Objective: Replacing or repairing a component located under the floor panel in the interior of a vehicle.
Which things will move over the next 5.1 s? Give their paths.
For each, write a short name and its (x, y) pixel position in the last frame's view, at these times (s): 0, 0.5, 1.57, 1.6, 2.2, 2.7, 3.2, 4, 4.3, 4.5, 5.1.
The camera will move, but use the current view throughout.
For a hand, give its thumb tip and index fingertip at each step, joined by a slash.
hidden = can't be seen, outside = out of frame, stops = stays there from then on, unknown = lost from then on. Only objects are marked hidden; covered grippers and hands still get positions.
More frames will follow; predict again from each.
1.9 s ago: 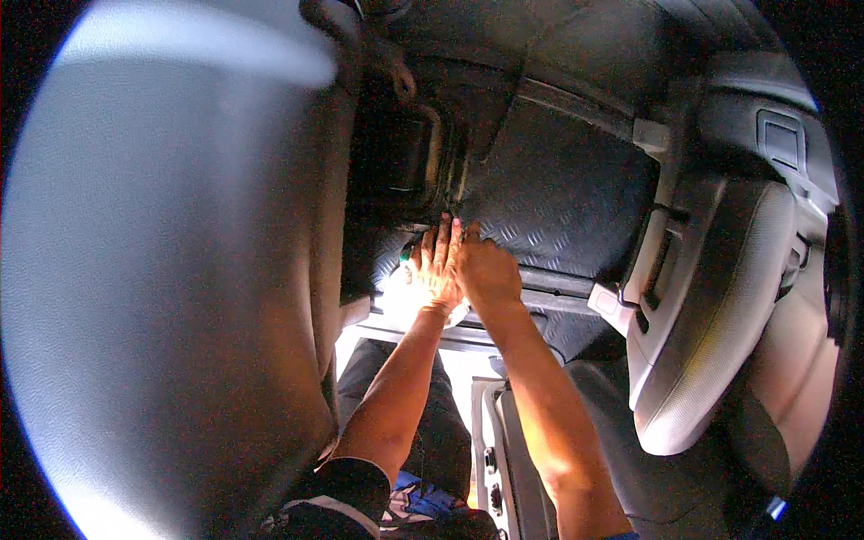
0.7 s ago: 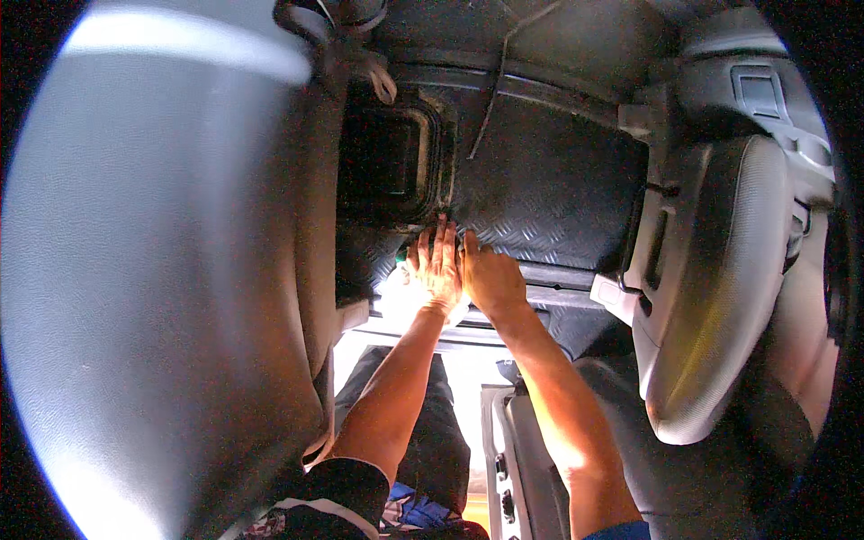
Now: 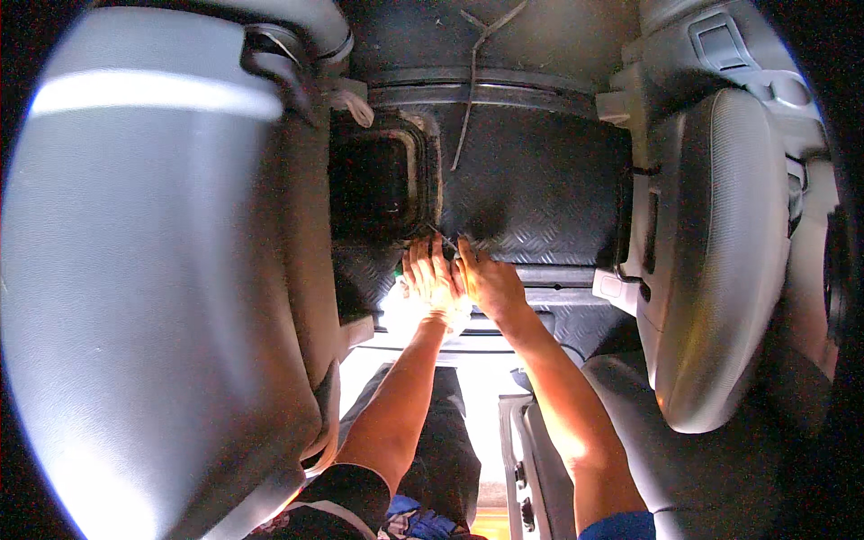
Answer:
flathead screwdriver: (456, 251) (460, 264) (433, 260) (434, 259) (436, 259) (432, 259) (440, 261) (438, 265) (440, 234) (435, 254) (436, 243)
left hand: (456, 261)/(433, 233) (421, 246)/(400, 223) (410, 260)/(398, 238) (411, 259)/(398, 238) (414, 257)/(380, 239) (408, 256)/(372, 238) (426, 285)/(388, 266) (432, 289)/(390, 263) (434, 268)/(406, 239) stops
right hand: (457, 265)/(465, 237) (459, 273)/(469, 247) (439, 278)/(437, 257) (441, 280)/(437, 252) (444, 287)/(446, 257) (444, 287)/(440, 257) (440, 278)/(460, 269) (440, 278)/(452, 276) (440, 251)/(442, 252) (432, 265)/(436, 262) (439, 249)/(445, 242)

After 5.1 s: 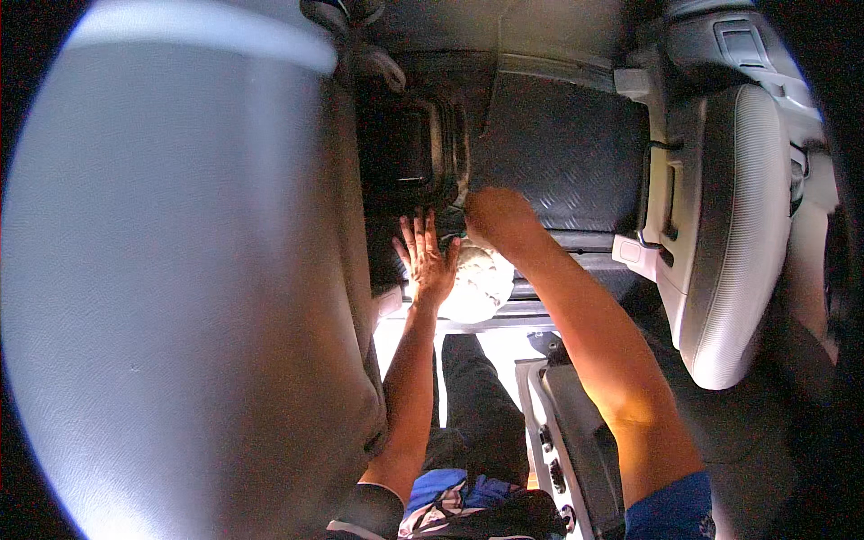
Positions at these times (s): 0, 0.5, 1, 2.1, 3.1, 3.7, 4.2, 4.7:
black metal access cover: (405, 148) (405, 148) (405, 148) (421, 139) (405, 141) (446, 143) (405, 166) (539, 122)
flathead screwdriver: (466, 211) (473, 229) (460, 232) (449, 237) (480, 232) (519, 218) stops
left hand: (459, 240)/(427, 212) (463, 239)/(427, 211) (453, 238)/(414, 216) (452, 186)/(431, 172) (446, 191)/(426, 176) (462, 206)/(442, 194) (442, 275)/(423, 249) (482, 233)/(451, 206)
right hand: (472, 217)/(476, 210) (467, 248)/(477, 240) (470, 251)/(483, 238) (463, 256)/(482, 250) (511, 262)/(523, 256) (465, 178)/(453, 178) (459, 188)/(445, 180) (584, 166)/(570, 153)

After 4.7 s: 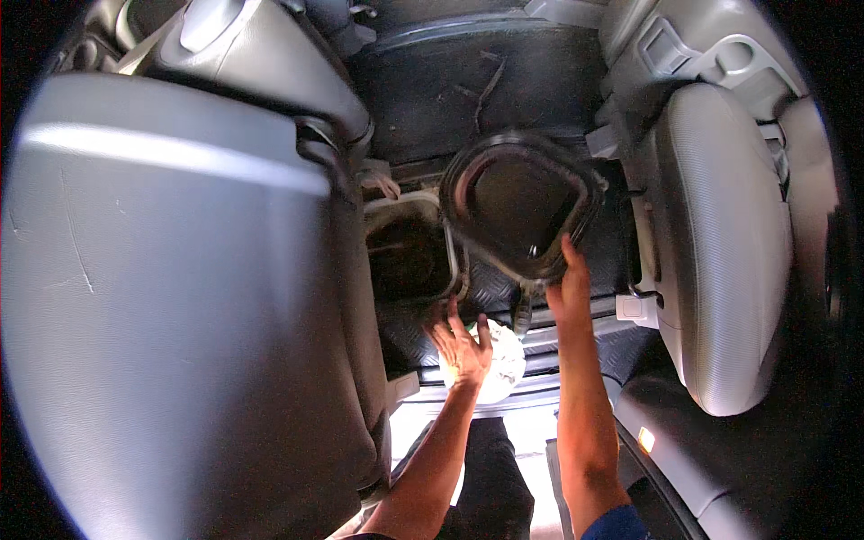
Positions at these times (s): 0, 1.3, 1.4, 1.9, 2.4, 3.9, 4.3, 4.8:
black metal access cover: (520, 205) (500, 48) stops
flathead screwdriver: (522, 308) (521, 294) (535, 273) (573, 268) (595, 271) (588, 291) (583, 291) (574, 288)
white and green rag: (494, 362) (494, 362) (478, 362) (454, 375) (579, 308) (555, 125) (410, 128) (458, 68)
black sealant strip: (482, 101) (482, 101) (482, 101) (482, 101) (482, 101) (573, 110) (566, 94) (566, 94)
left hand: (484, 317)/(452, 296) (479, 320)/(457, 296) (477, 315)/(454, 292) (457, 369)/(449, 343) (572, 325)/(572, 299) (539, 126)/(534, 114) (395, 132)/(385, 110) (439, 62)/(434, 53)
right hand: (564, 236)/(553, 228) (505, 305)/(524, 273) (517, 295)/(530, 263) (561, 280)/(583, 258) (580, 290)/(606, 272) (580, 292)/(601, 281) (573, 292)/(595, 282) (564, 290)/(582, 281)

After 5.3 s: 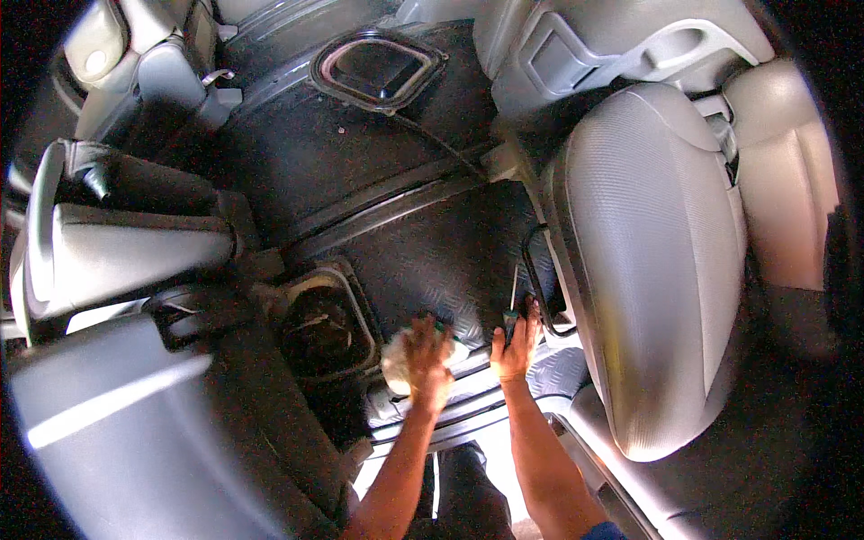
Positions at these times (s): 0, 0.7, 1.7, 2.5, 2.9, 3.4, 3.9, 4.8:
flathead screwdriver: (512, 315) (464, 318) (486, 410) (486, 410) (486, 410) (486, 410) (486, 410) (446, 389)
white and green rag: (405, 359) (431, 393) (426, 399) (426, 399) (426, 399) (426, 399) (426, 399) (444, 361)
gray leather passenger seat: (651, 263) (651, 263) (651, 263) (653, 247) (658, 247) (677, 235) (671, 216) (665, 211)
left hand: (443, 363)/(448, 323) (422, 344)/(402, 329) (469, 287)/(489, 288) (532, 248)/(557, 274) (599, 300)/(554, 252) (653, 273)/(594, 236) (643, 259)/(586, 225) (455, 348)/(445, 322)
right hand: (499, 328)/(519, 313) (471, 343)/(480, 335) (694, 383)/(694, 366) (667, 368)/(688, 341) (675, 358)/(702, 326) (708, 329)/(724, 302) (707, 310)/(729, 285) (711, 306)/(727, 284)

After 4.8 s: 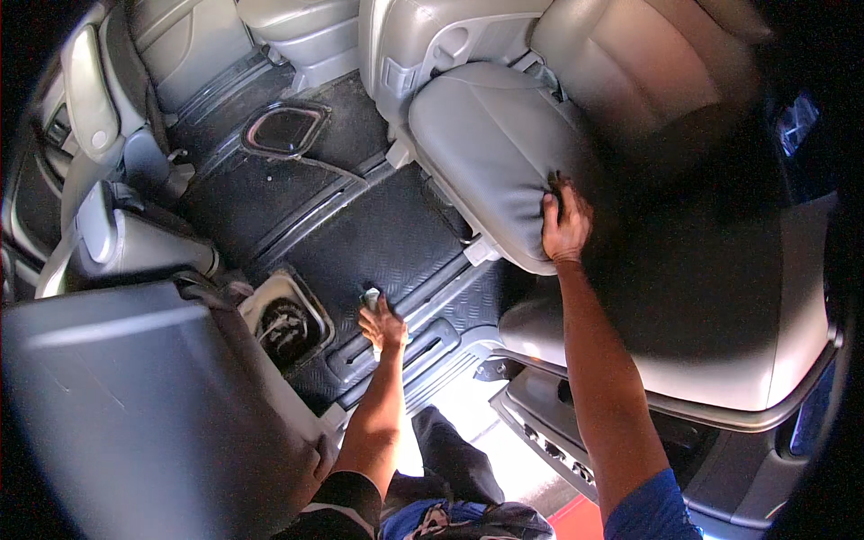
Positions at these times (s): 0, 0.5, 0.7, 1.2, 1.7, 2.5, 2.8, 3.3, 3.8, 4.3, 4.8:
flathead screwdriver: (379, 324) (416, 412) (408, 483) outside outside outside outside hidden hidden hidden outside
white and green rag: (374, 305) (410, 399) (406, 474) outside outside outside outside hidden hidden hidden outside
left hand: (393, 315)/(379, 295) (421, 404)/(418, 385) (413, 473)/(415, 454) outside outside outside outside outside (353, 518)/(356, 516) (355, 493)/(359, 486) outside/(343, 536)
right hand: (548, 195)/(561, 178) (555, 203)/(567, 191) (543, 254)/(561, 233) (481, 500)/(474, 500) outside/(484, 527) outside/(433, 536) outside outside (427, 517)/(419, 504) (431, 476)/(430, 470) (504, 512)/(498, 507)

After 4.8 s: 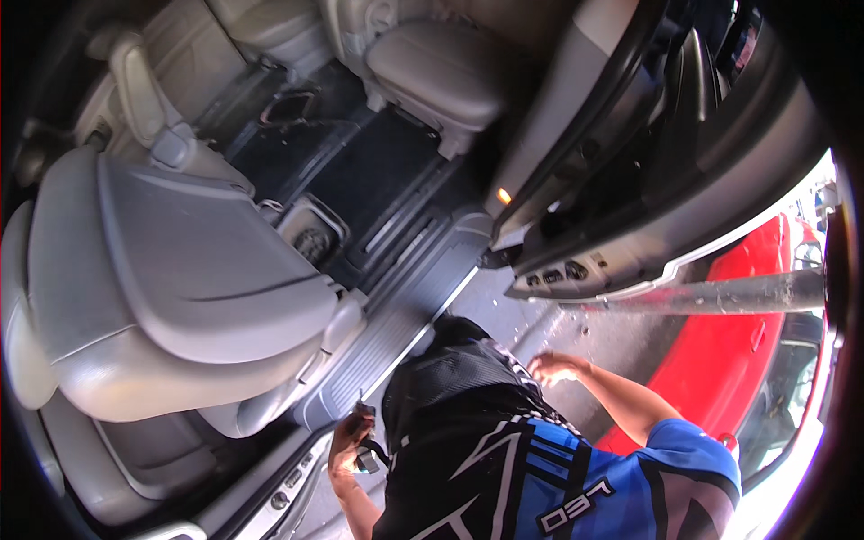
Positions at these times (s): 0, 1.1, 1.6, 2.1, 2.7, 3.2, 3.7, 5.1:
flathead screwdriver: (362, 425) (352, 402) (483, 336) (504, 331) (505, 327) (507, 331) (360, 343) (419, 452)
white and green rag: (365, 439) (348, 395) (477, 341) (496, 337) (494, 332) (500, 333) (359, 334) (443, 476)
left hand: (371, 424)/(371, 418) (364, 409)/(363, 401) (473, 368)/(470, 359) (483, 359)/(482, 353) (482, 359)/(483, 351) (491, 356)/(488, 349) (372, 365)/(370, 357) (426, 448)/(430, 450)
right hand: (533, 378)/(527, 377) (536, 371)/(523, 368) (500, 374)/(500, 373) (514, 372)/(512, 373) (512, 363)/(499, 361) (522, 376)/(510, 374) (508, 323)/(498, 321) (390, 245)/(396, 245)

